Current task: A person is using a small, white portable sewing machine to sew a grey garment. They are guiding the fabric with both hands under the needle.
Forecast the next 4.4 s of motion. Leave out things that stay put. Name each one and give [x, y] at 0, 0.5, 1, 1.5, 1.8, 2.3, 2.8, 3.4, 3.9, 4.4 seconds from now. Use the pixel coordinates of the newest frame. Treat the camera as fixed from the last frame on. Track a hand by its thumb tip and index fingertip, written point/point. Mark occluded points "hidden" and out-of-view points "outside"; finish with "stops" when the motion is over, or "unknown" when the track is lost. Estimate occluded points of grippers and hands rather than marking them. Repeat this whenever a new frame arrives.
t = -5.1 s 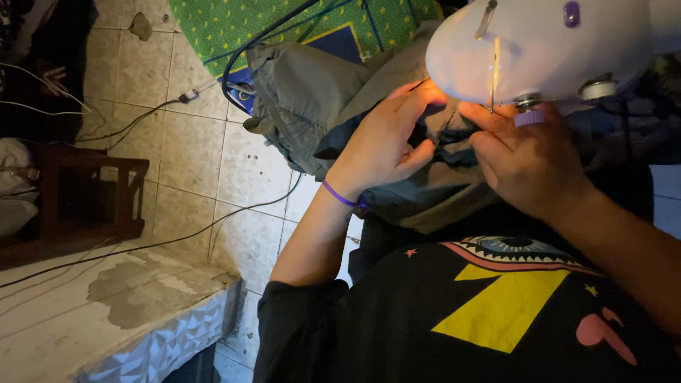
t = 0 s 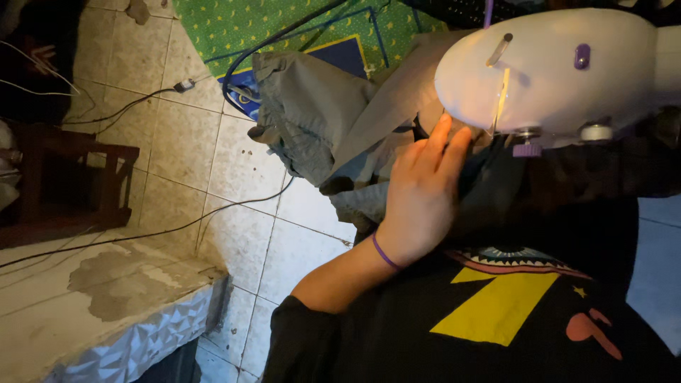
grey garment: [399, 144] [413, 176] [422, 181] [425, 189] [424, 180] [435, 183] [443, 183] [440, 187] [439, 182] [441, 178]
left hand: [449, 165]/[464, 132] [408, 135]/[368, 72] [379, 177]/[377, 117] [444, 206]/[449, 175] [450, 199]/[440, 204] [451, 191]/[450, 170] [460, 196]/[445, 195] [446, 146]/[451, 121] [448, 89]/[451, 51] [472, 62]/[468, 51]

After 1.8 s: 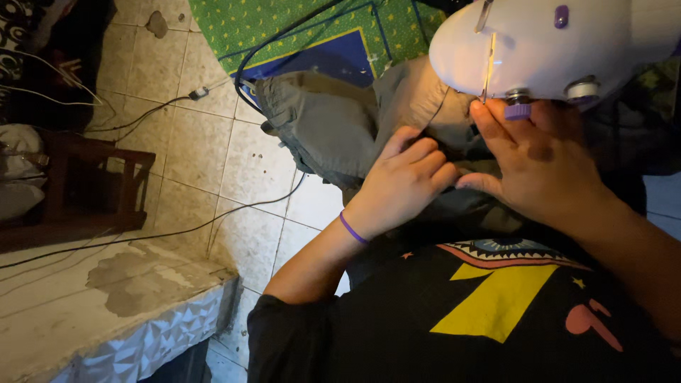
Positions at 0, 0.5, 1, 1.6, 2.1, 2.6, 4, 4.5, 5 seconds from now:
grey garment: [426, 154] [438, 160] stops
left hand: [451, 169]/[441, 176] [453, 166]/[451, 146] [461, 167]/[446, 168] [447, 121]/[450, 96] [447, 70]/[448, 32] [469, 42]/[465, 32] [442, 124]/[460, 112] [455, 104]/[441, 103] [463, 122]/[462, 74]
right hand: [463, 188]/[477, 111] [496, 151]/[480, 102] [499, 161]/[488, 111] [489, 160]/[474, 145] [498, 159]/[493, 133] [503, 147]/[501, 151] [487, 127]/[488, 102] [488, 124]/[481, 93] [500, 131]/[483, 105]

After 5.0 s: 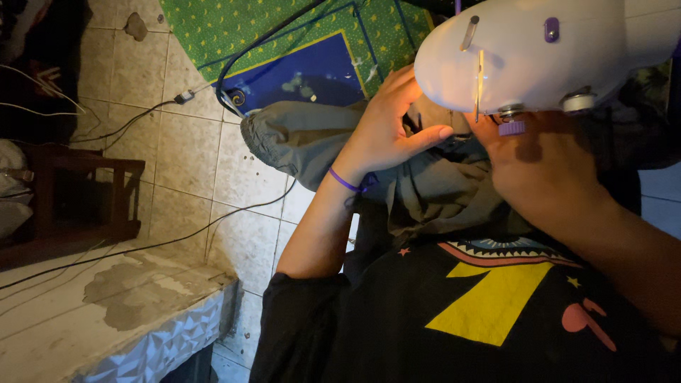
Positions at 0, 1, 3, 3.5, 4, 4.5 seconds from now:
left hand: [451, 130]/[448, 79] [447, 112]/[447, 83] [457, 126]/[450, 66] stops
right hand: [490, 135]/[472, 108] [498, 143]/[456, 103] unknown

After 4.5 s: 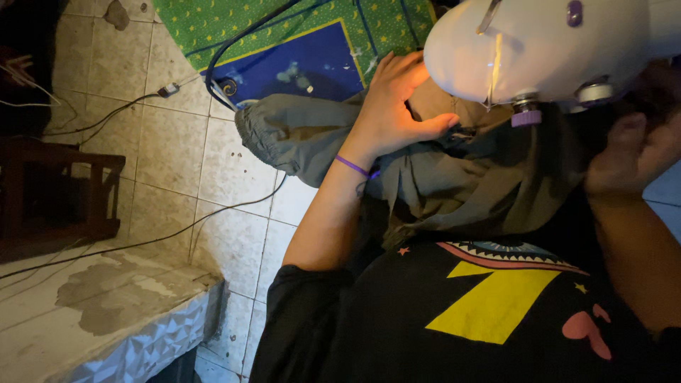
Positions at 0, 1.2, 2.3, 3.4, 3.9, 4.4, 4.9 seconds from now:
right hand: [633, 109]/[651, 75] [633, 108]/[651, 57] [623, 96]/[630, 61] [616, 90]/[630, 37] [621, 115]/[648, 41] [651, 104]/[662, 79] [618, 118]/[642, 39]

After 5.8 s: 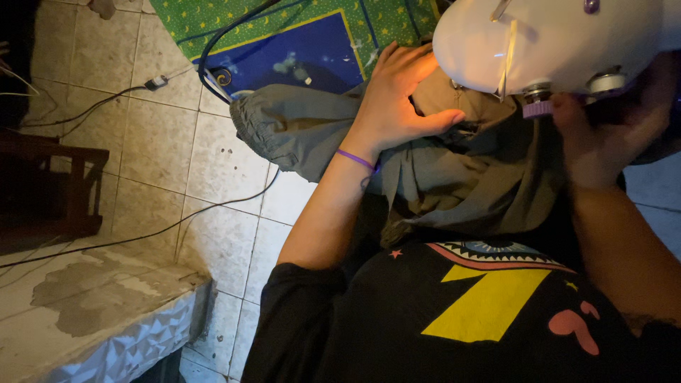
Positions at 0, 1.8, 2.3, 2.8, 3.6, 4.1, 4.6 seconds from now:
left hand: [461, 117]/[454, 57] [457, 116]/[448, 55] [457, 117]/[450, 57] [466, 117]/[457, 53] [461, 119]/[443, 44] [461, 120]/[444, 41] [466, 118]/[449, 41]

